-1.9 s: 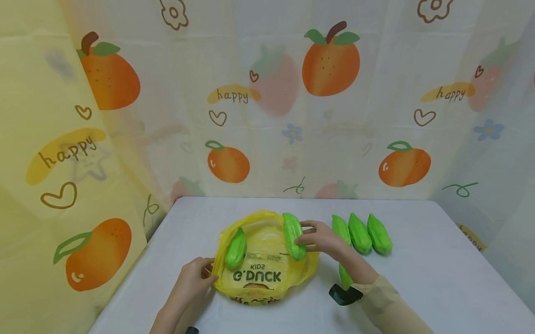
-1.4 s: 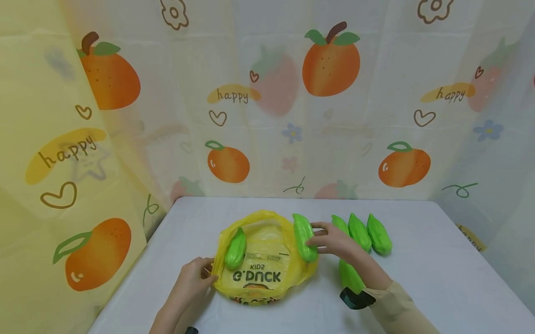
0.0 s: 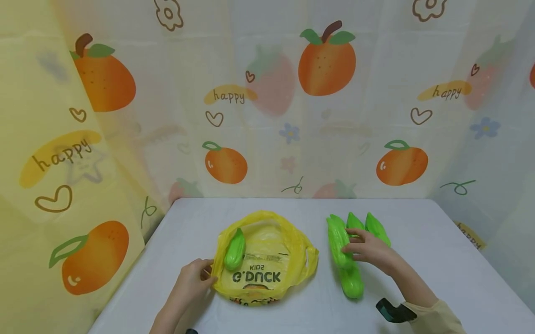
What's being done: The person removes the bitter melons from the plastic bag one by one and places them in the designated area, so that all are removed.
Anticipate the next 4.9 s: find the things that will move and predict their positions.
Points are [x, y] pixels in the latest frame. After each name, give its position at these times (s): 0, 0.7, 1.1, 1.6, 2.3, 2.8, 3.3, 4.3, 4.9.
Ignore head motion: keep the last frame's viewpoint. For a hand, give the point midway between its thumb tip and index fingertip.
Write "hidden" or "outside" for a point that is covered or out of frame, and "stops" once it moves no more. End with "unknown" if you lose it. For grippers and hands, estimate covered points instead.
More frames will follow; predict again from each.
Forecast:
green bitter melon: [339, 242] [358, 243] [366, 248] [372, 260] [372, 274] stops
right hand: [337, 239] [358, 242] [367, 246] [371, 256] [370, 267] stops

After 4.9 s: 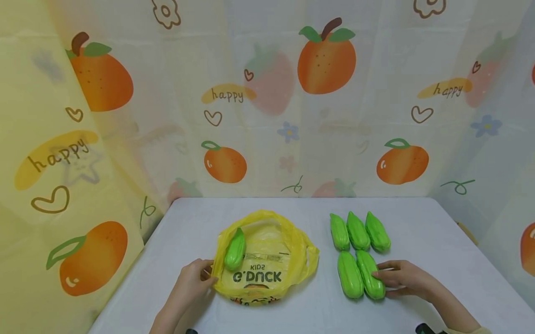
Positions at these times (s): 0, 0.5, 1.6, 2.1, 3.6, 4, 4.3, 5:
right hand: [370, 270] [376, 252] [308, 228] [279, 229] [237, 244] [232, 247] [231, 249] [232, 253]

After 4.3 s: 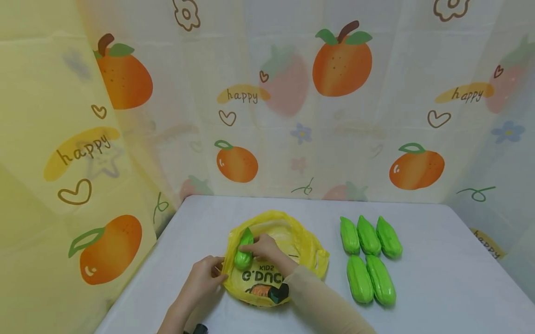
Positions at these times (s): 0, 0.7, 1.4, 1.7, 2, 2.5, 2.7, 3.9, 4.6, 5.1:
green bitter melon: [244, 250] [246, 252] [250, 253] [256, 253] [263, 252] [272, 249] [276, 248] [312, 248] [332, 247] [343, 244]
right hand: [241, 248] [241, 251] [246, 252] [251, 252] [259, 249] [269, 247] [272, 246] [309, 244] [328, 243] [340, 241]

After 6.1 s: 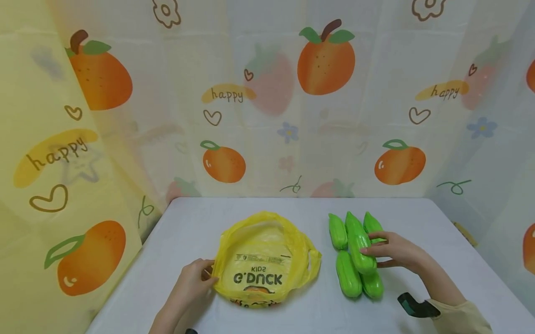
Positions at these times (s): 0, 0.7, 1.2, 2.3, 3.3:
green bitter melon: [361, 249] [383, 255] [391, 266] [390, 275] [391, 275]
right hand: [359, 243] [383, 250] [388, 260] [385, 267] [386, 268]

